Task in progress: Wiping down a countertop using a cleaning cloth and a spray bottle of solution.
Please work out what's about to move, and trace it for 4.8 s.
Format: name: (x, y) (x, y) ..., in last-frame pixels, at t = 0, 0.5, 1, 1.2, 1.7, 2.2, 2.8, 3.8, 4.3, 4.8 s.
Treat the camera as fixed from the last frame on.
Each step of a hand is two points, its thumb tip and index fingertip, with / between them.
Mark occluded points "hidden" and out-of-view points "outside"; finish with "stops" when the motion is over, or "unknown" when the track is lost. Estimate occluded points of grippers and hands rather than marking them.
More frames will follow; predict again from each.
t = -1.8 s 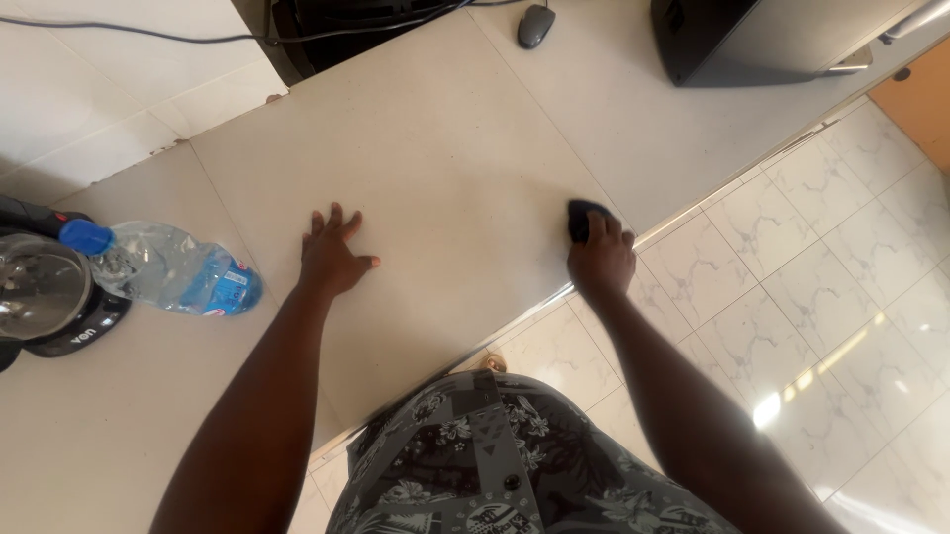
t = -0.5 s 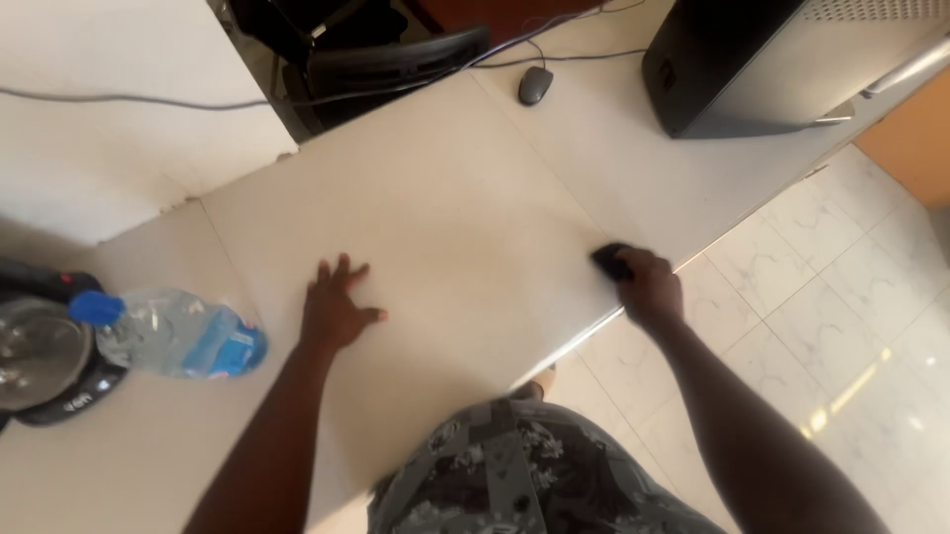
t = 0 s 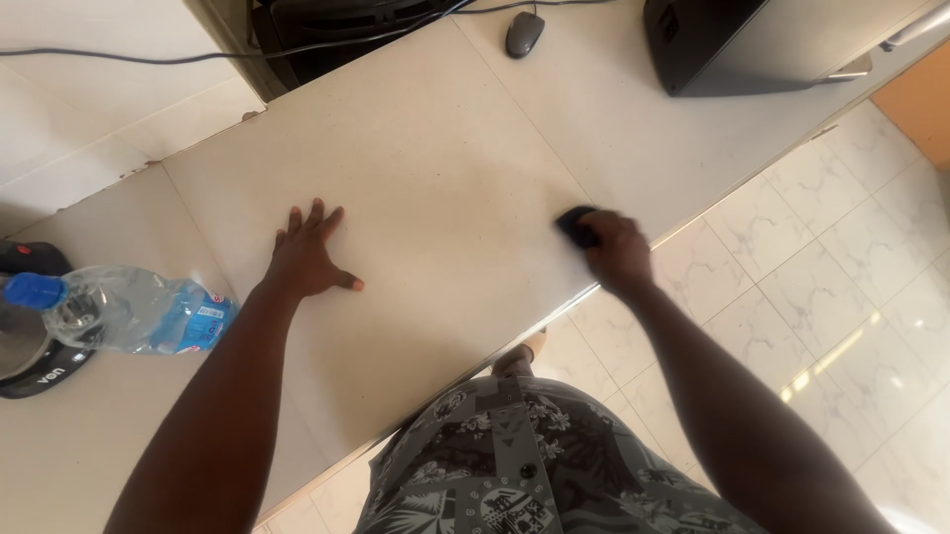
dark cleaning cloth: (579, 227) (500, 255) (490, 236) (502, 262) (487, 276) (617, 231) (630, 212) (473, 222) (538, 178) (492, 219)
right hand: (592, 254)/(581, 223) (516, 280)/(494, 254) (507, 261)/(483, 232) (511, 277)/(496, 262) (500, 304)/(479, 280) (619, 255)/(625, 226) (625, 237)/(637, 206) (485, 247)/(465, 222) (537, 195)/(534, 168) (502, 244)/(491, 217)

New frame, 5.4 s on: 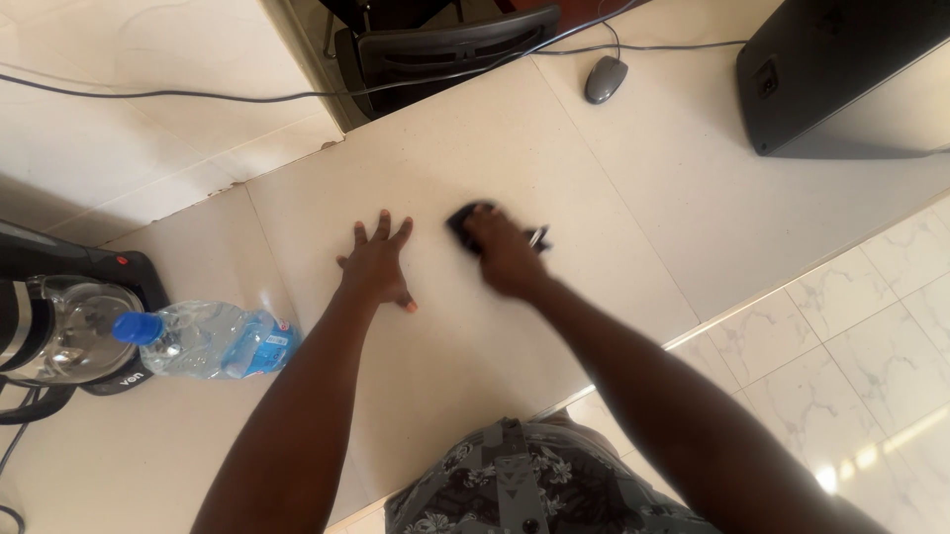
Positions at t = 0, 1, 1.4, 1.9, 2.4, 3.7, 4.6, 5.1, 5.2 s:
dark cleaning cloth: (478, 227) (369, 244) (436, 294) (366, 234) (359, 218) (318, 184) (486, 159) (485, 202) (446, 189)
left hand: (410, 312)/(409, 220) (397, 269)/(403, 238) (448, 326)/(447, 321) (394, 244)/(360, 218) (378, 227)/(352, 205) (334, 192)/(310, 169) (487, 176)/(489, 163) (488, 212)/(486, 196) (456, 203)/(452, 181)
right hand: (494, 252)/(471, 220) (575, 298)/(586, 264) (576, 298)/(585, 264) (577, 298)/(588, 263) stops

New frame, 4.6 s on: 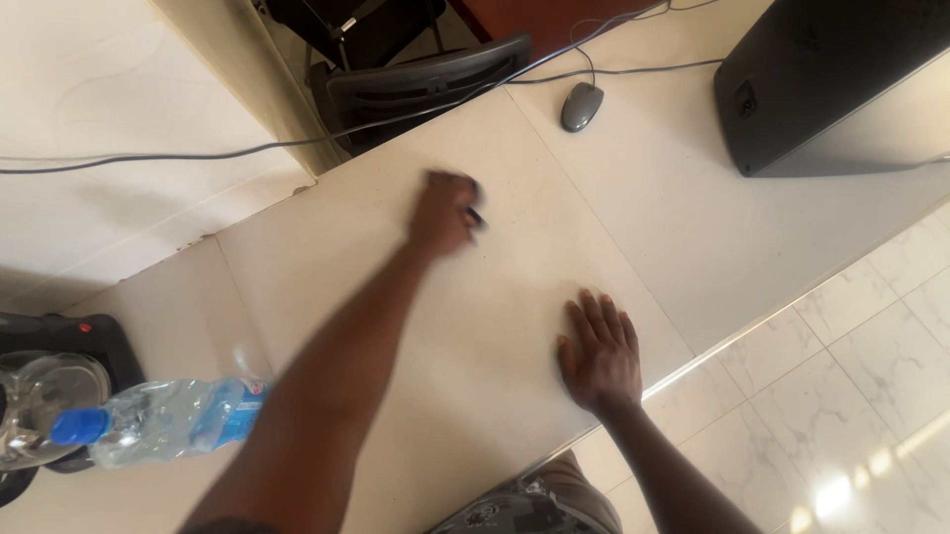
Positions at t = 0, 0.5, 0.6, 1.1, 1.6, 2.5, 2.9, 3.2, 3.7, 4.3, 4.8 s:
dark cleaning cloth: (465, 200) (466, 246) (425, 235) (535, 325) (571, 295) (629, 336) (481, 456) (536, 407) (428, 513) outside (320, 529)
left hand: (467, 217)/(468, 204) (469, 257)/(466, 240) (435, 248)/(430, 225) (549, 358)/(549, 319) (359, 440)/(348, 405) (340, 461)/(317, 431) (312, 493)/(266, 464) (321, 526)/(267, 461) outside/(261, 475) outside/(272, 472) outside/(169, 510)
right hand: (563, 338)/(576, 300) (568, 339)/(579, 302) (568, 339)/(580, 303) (582, 342)/(592, 308) (569, 316)/(567, 286) (618, 359)/(629, 321) (507, 479)/(486, 459) (548, 426)/(533, 402) outside outside outside

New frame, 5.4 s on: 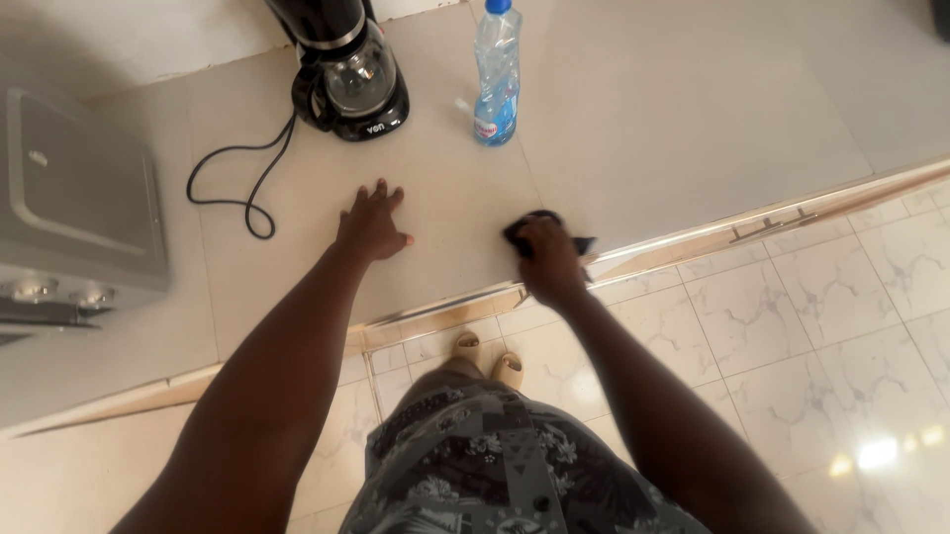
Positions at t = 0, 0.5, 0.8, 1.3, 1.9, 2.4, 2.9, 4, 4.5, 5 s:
dark cleaning cloth: (537, 234) (558, 225) (512, 185) (438, 216) (418, 227) (440, 224) (436, 218) (432, 197) (405, 155) (405, 155)
black coffee maker with glass carafe: (341, 53) (341, 53) (341, 53) (341, 53) (341, 53) (341, 53) (341, 53) (341, 53) (341, 53) (334, 10)
left hand: (408, 242)/(399, 188) (408, 246)/(397, 192) (408, 250)/(404, 193) (377, 251)/(393, 197) (372, 249)/(388, 198) (350, 163)/(319, 144) (348, 119)/(324, 117) (290, 82)/(289, 79) (292, 47)/(302, 49) (259, 46)/(294, 57)
right hand: (530, 257)/(524, 235) (555, 233)/(551, 216) (511, 213)/(511, 189) (476, 245)/(472, 225) (454, 255)/(457, 242) (474, 245)/(477, 210) (475, 248)/(479, 213) (475, 237)/(480, 203) (433, 160)/(443, 130) (408, 37)/(408, 47)

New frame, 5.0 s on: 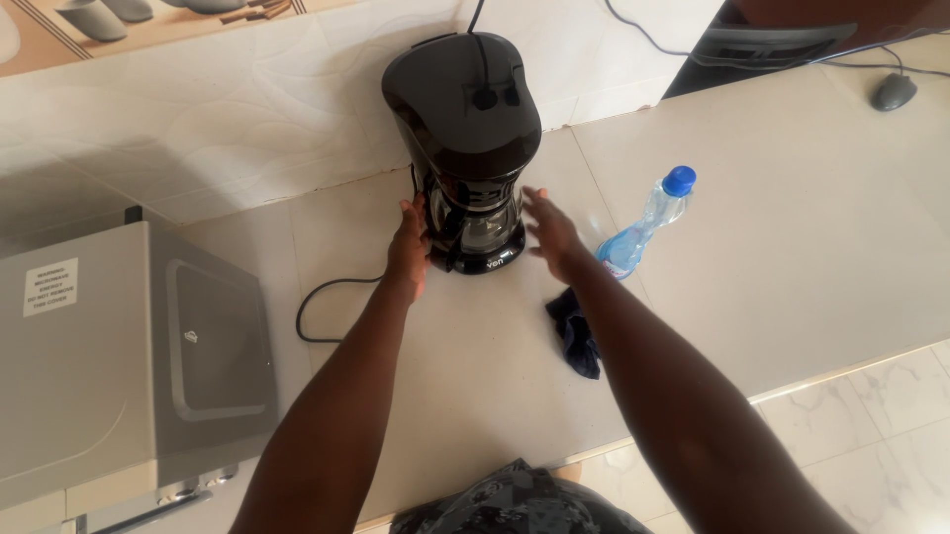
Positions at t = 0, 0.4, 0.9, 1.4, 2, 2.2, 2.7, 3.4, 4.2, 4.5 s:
dark cleaning cloth: (574, 332) (574, 332) (574, 332) (574, 332) (581, 333) (585, 332) (590, 334) (564, 333) (610, 328) (626, 351)
black coffee maker with glass carafe: (468, 163) (442, 174) (363, 226) (362, 235) (351, 215) (362, 205) (381, 189) (396, 200) stops
left hand: (402, 202)/(417, 198) (375, 213)/(398, 204) (295, 266)/(335, 258) (287, 286)/(325, 293) (370, 306)/(339, 295) (376, 292)/(359, 283) (393, 272)/(373, 266) (454, 337)/(450, 297) (452, 338)/(453, 297) (457, 329)/(451, 296)
right hand: (541, 188)/(527, 187) (513, 209)/(502, 203) (442, 266)/(433, 251) (447, 289)/(447, 265) (563, 338)/(577, 297) (567, 338)/(580, 298) (568, 348)/(580, 306) (559, 350)/(556, 314) (595, 345)/(603, 313) (593, 360)/(614, 328)

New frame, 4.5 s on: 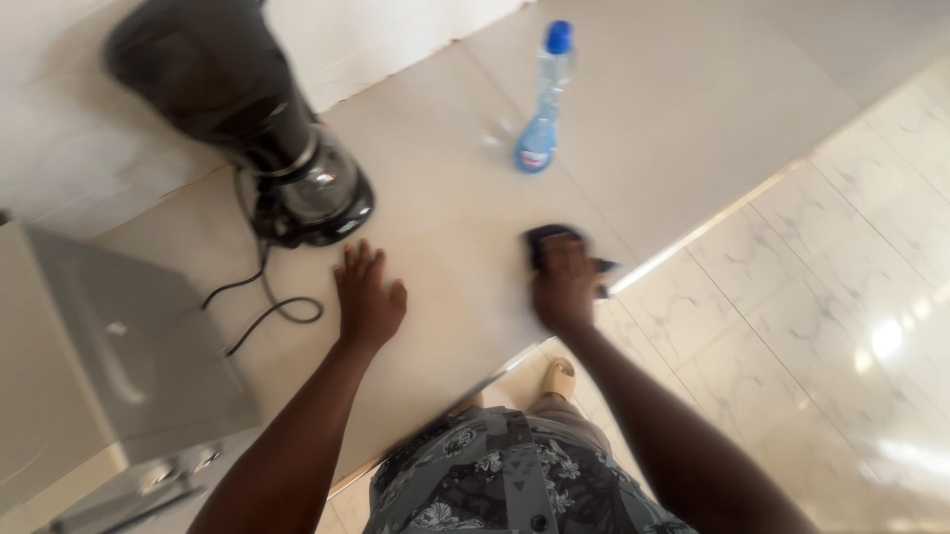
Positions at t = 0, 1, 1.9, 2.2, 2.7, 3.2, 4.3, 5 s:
dark cleaning cloth: (557, 252) (638, 222) (673, 261) (678, 256) (674, 255) (669, 258) (675, 246) (672, 244)
left hand: (401, 284)/(385, 254) (515, 267)/(491, 219) (656, 228)/(657, 185) (659, 226)/(660, 178) (661, 221)/(662, 175) (658, 224)/(661, 178) (649, 220)/(655, 174) (645, 219)/(649, 175)
right hand: (539, 276)/(550, 240) (622, 249)/(617, 218) (678, 260)/(673, 252) (688, 252)/(674, 247) (682, 249)/(667, 249) (680, 250)/(662, 251) (689, 242)/(671, 245) (687, 237)/(673, 237)

